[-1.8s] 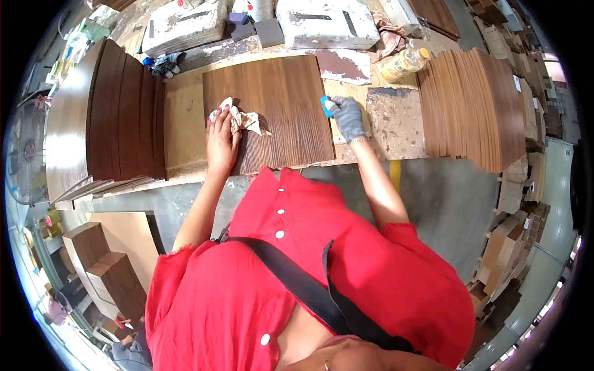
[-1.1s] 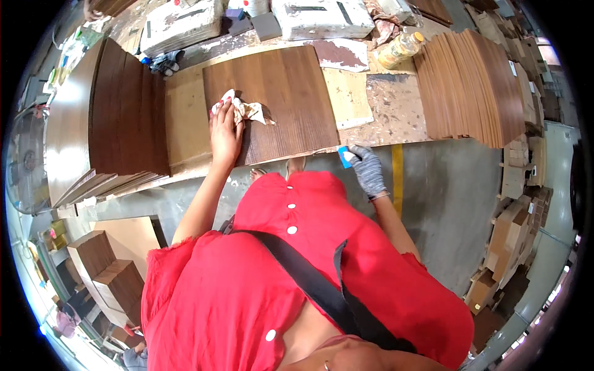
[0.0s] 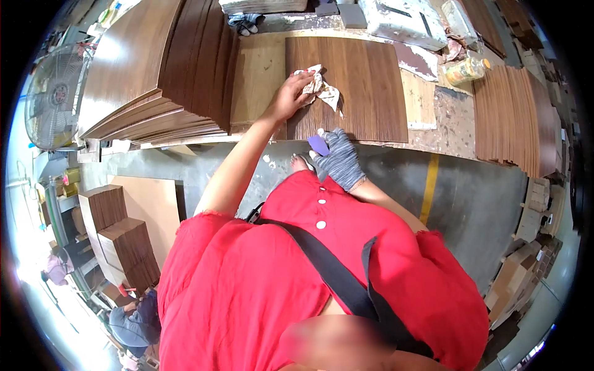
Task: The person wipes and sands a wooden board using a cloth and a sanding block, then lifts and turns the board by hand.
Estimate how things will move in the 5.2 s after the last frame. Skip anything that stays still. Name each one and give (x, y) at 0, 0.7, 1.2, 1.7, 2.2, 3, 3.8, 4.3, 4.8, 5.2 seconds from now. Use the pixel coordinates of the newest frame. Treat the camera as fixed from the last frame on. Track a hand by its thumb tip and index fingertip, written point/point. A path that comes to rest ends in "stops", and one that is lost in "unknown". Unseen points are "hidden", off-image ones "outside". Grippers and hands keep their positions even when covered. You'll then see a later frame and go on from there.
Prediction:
stained white cloth: (317, 86) (319, 89) (317, 89) (320, 89) (321, 90) (318, 89) (315, 89) (338, 98) (332, 136) (263, 145)
blue and purple sanding block: (318, 146) (332, 143) (389, 145) (310, 140) (309, 141) (329, 140) (408, 143) (431, 131) (372, 90) (376, 79)
left hand: (309, 92)/(315, 78) (307, 94)/(312, 78) (305, 95)/(312, 79) (307, 94)/(312, 79) (308, 95)/(314, 80) (305, 95)/(312, 79) (302, 95)/(309, 79) (332, 101)/(336, 96) (325, 157)/(331, 135) (275, 155)/(265, 144)
right hand: (311, 155)/(316, 135) (325, 152)/(329, 137) (391, 149)/(393, 137) (306, 152)/(315, 134) (303, 152)/(313, 137) (324, 148)/(336, 138) (401, 144)/(414, 143) (426, 135)/(438, 133) (374, 90)/(374, 86) (381, 76)/(374, 76)

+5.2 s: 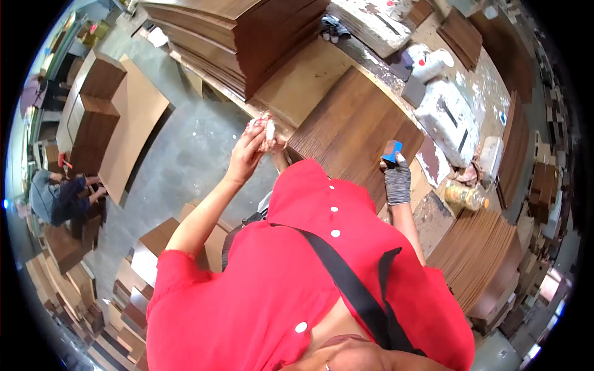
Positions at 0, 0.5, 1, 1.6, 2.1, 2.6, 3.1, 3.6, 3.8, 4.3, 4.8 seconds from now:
stained white cloth: (265, 132) (358, 134) (358, 132) (360, 139) (361, 135) (360, 158) (358, 142) stops
blue and purple sanding block: (392, 151) (291, 135) (288, 133) (284, 143) (294, 129) (316, 101) (360, 61) (366, 66) (357, 66) (361, 68) (387, 91)
left hand: (268, 147)/(268, 133) (358, 152)/(364, 133) (357, 150)/(366, 135) (360, 152)/(369, 139) (359, 155)/(367, 140) (351, 160)/(360, 146) (354, 153)/(364, 137) (356, 154)/(365, 137) (355, 155)/(363, 137) (354, 156)/(364, 139) (349, 156)/(359, 139)
right hand: (398, 152)/(392, 149) (297, 141)/(294, 127) (296, 138)/(293, 126) (291, 152)/(286, 140) (301, 138)/(298, 125) (322, 108)/(320, 98) (363, 63)/(365, 56) (365, 67)/(372, 64) (356, 66)/(363, 62) (360, 66)/(367, 64) (384, 88)/(390, 91)

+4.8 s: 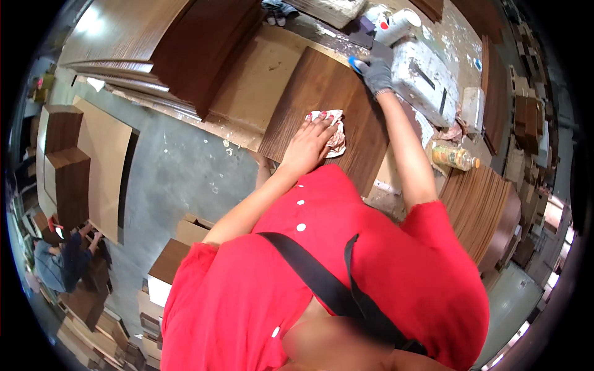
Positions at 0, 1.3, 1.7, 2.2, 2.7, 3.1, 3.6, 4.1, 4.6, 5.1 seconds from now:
stained white cloth: (331, 132) (326, 134) (325, 134) (327, 134) (327, 134) (326, 134) (323, 126) (323, 124) (344, 136) (359, 110)
blue and purple sanding block: (355, 64) (395, 104) (395, 103) (350, 70) (311, 46) (302, 52) (258, 121) (265, 134) (418, 121) (426, 135)
left hand: (328, 145)/(335, 126) (317, 148)/(326, 129) (316, 148)/(325, 129) (320, 148)/(328, 129) (323, 150)/(329, 129) (323, 148)/(329, 128) (321, 144)/(328, 127) (312, 146)/(316, 128) (335, 143)/(340, 119) (301, 125)/(300, 104)
right hand: (351, 61)/(358, 63) (395, 105)/(400, 104) (396, 106)/(401, 106) (349, 70)/(356, 68) (309, 48)/(316, 44) (302, 55)/(304, 49) (262, 132)/(262, 123) (277, 140)/(274, 122) (408, 124)/(417, 117) (354, 114)/(360, 99)

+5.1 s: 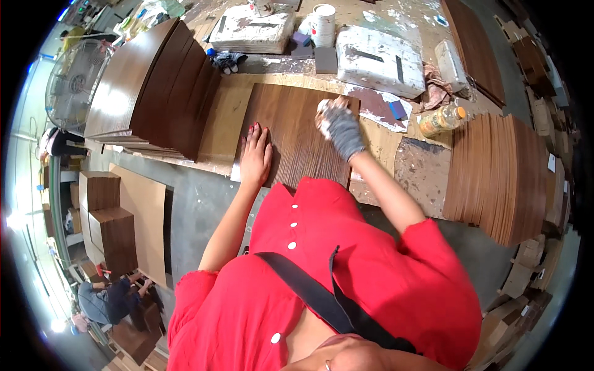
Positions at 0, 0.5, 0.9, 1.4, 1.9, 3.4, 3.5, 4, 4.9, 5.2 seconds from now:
stained white cloth: (329, 116) (319, 92) (345, 96) (276, 79) (262, 101) (241, 139) (237, 162) (234, 179) (306, 186) (298, 185)
left hand: (269, 145)/(264, 128) (272, 143)/(268, 127) (275, 143)/(272, 126) (277, 144)/(273, 127) (267, 156)/(265, 147) (242, 178)/(243, 176) (242, 179)/(243, 177) (205, 192)/(225, 192) (287, 133)/(292, 114) (289, 133)/(294, 114)
right hand: (325, 121)/(326, 106) (311, 109)/(314, 84) (343, 113)/(343, 97) (271, 89)/(271, 79) (260, 105)/(259, 96) (242, 152)/(239, 143) (240, 166)/(235, 156) (243, 194)/(239, 188) (305, 199)/(307, 188) (297, 193)/(300, 184)

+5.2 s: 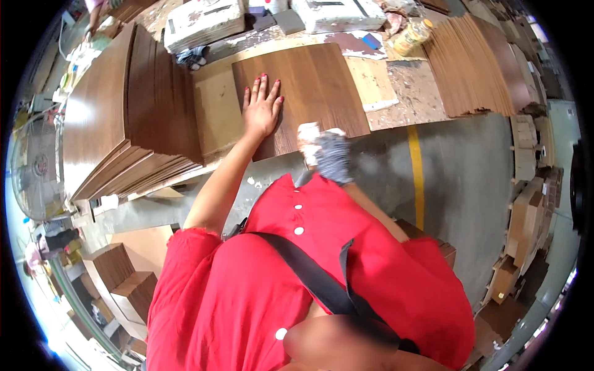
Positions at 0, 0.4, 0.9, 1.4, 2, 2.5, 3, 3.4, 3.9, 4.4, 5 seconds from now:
square brown wooden board: (300, 98) (300, 98) (300, 98) (300, 98) (300, 98) (300, 98) (310, 65) (285, 31) (275, 24) (277, 23) (270, 41)
stained white cloth: (313, 141) (373, 129) (259, 153) (367, 124) (320, 99) (325, 58) (401, 77) (368, 27) (185, 34) (391, 19) (422, 24)
left hand: (281, 98)/(277, 79) (275, 99)/(271, 82) (282, 102)/(273, 80) (285, 103)/(271, 78) (272, 153)/(284, 120) (263, 151)/(284, 117) (260, 108)/(268, 86) (220, 40)/(201, 26) (209, 49)/(206, 38) (218, 28)/(209, 22) (177, 58)/(189, 58)
right hand: (316, 149)/(314, 139) (374, 133)/(376, 128) (252, 158)/(244, 140) (370, 130)/(373, 121) (326, 125)/(320, 105) (325, 71)/(323, 63) (409, 67)/(402, 52) (383, 12)/(377, 3) (197, 43)/(184, 39) (400, 10)/outside (421, 28)/(418, 17)

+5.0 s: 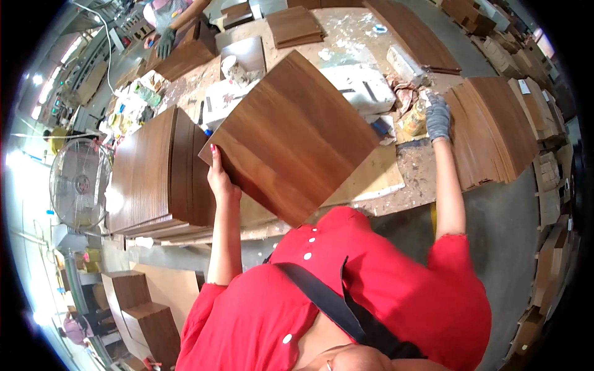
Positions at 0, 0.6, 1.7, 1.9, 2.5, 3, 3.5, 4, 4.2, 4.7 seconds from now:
square brown wooden board: (289, 137) (284, 147) (273, 151) (281, 154) (300, 148) (307, 154) (299, 157) (297, 162) (281, 166) (292, 166)
stained white cloth: (431, 99) (425, 98) (448, 147) (422, 112) (419, 110) (336, 137) (355, 87) (348, 121) (334, 129) (253, 92)
plastic bottle with orange cap: (417, 119) (414, 119) (436, 113) (406, 113) (409, 124) (414, 119) stops
left hand: (213, 148)/(223, 145) (210, 163)/(221, 158) (200, 163)/(212, 157) (202, 171)/(212, 184) (268, 170)/(259, 169) (288, 172)/(273, 170) (263, 184)/(257, 184) (276, 174)/(258, 163) (290, 166)/(268, 170) (274, 187)/(268, 183)
right hand: (430, 104)/(427, 92) (424, 103)/(425, 90) (449, 127)/(446, 116) (428, 105)/(430, 91) (421, 101)/(423, 93) (349, 128)/(339, 107) (350, 95)/(350, 79) (357, 102)/(358, 85) (345, 114)/(339, 95) (270, 104)/(259, 91)

